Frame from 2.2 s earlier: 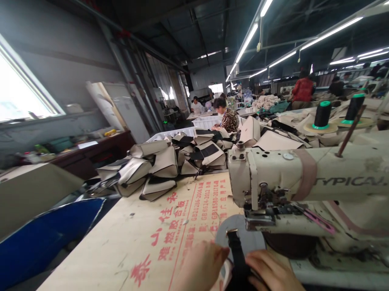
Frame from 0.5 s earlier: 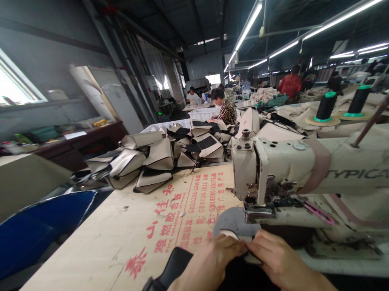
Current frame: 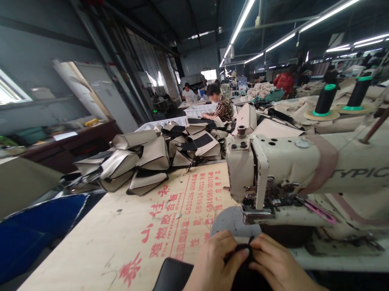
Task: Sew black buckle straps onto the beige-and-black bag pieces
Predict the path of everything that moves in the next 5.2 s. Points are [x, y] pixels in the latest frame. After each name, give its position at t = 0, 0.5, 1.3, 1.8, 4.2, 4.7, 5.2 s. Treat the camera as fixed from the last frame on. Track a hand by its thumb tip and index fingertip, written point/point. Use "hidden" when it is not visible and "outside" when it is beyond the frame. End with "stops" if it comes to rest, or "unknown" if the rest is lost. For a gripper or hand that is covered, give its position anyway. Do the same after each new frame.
beige-and-black bag piece with strap: [237, 276] [228, 282] [242, 280] [236, 274] [213, 236] [192, 241] [194, 236]
left hand: [243, 251]/[234, 266] [242, 244]/[236, 231] [234, 256]/[248, 255] [233, 247]/[240, 241] [233, 193]/[234, 194] [240, 229]/[247, 219] unknown
right hand: [253, 263]/[252, 268] [255, 262]/[249, 253] [251, 256]/[244, 250] [246, 239]/[247, 247] [246, 212]/[239, 213] [246, 214]/[238, 214] [245, 218]/[242, 222]

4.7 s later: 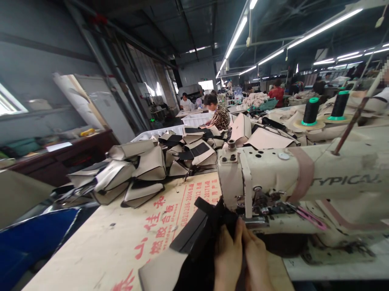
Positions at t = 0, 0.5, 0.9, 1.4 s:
right hand: [242, 225]/[235, 225] [241, 229]/[239, 233] [239, 224]/[238, 238] [240, 223]/[239, 234]

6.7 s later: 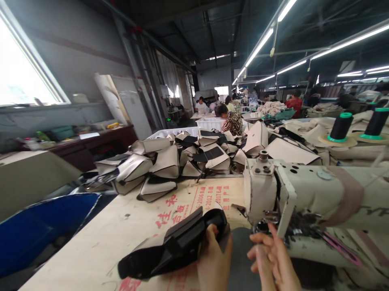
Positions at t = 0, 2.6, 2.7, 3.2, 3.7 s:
beige-and-black bag piece with strap: [176, 247] outside outside outside outside
left hand: [225, 235]/[217, 230] [252, 285]/[263, 276] [252, 286]/[262, 277] [253, 282]/[256, 276] [252, 286]/[268, 279]
right hand: [263, 247]/[269, 222] outside/[272, 277] outside/[267, 269] [270, 283]/[265, 289] [267, 284]/outside

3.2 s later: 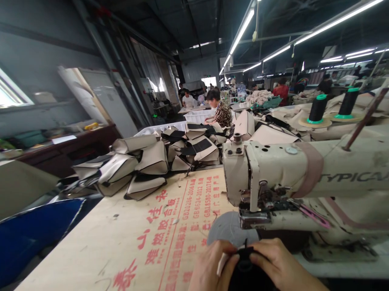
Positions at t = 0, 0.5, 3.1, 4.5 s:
beige-and-black bag piece with strap: [244, 275] [241, 275] [186, 249] [186, 248]
left hand: [233, 259]/[236, 254] [232, 262]/[246, 254] [246, 215]/[229, 221] [237, 214]/[232, 227]
right hand: [249, 257]/[246, 263] [247, 258]/[249, 269] [243, 224]/[236, 228] [242, 222]/[237, 222]

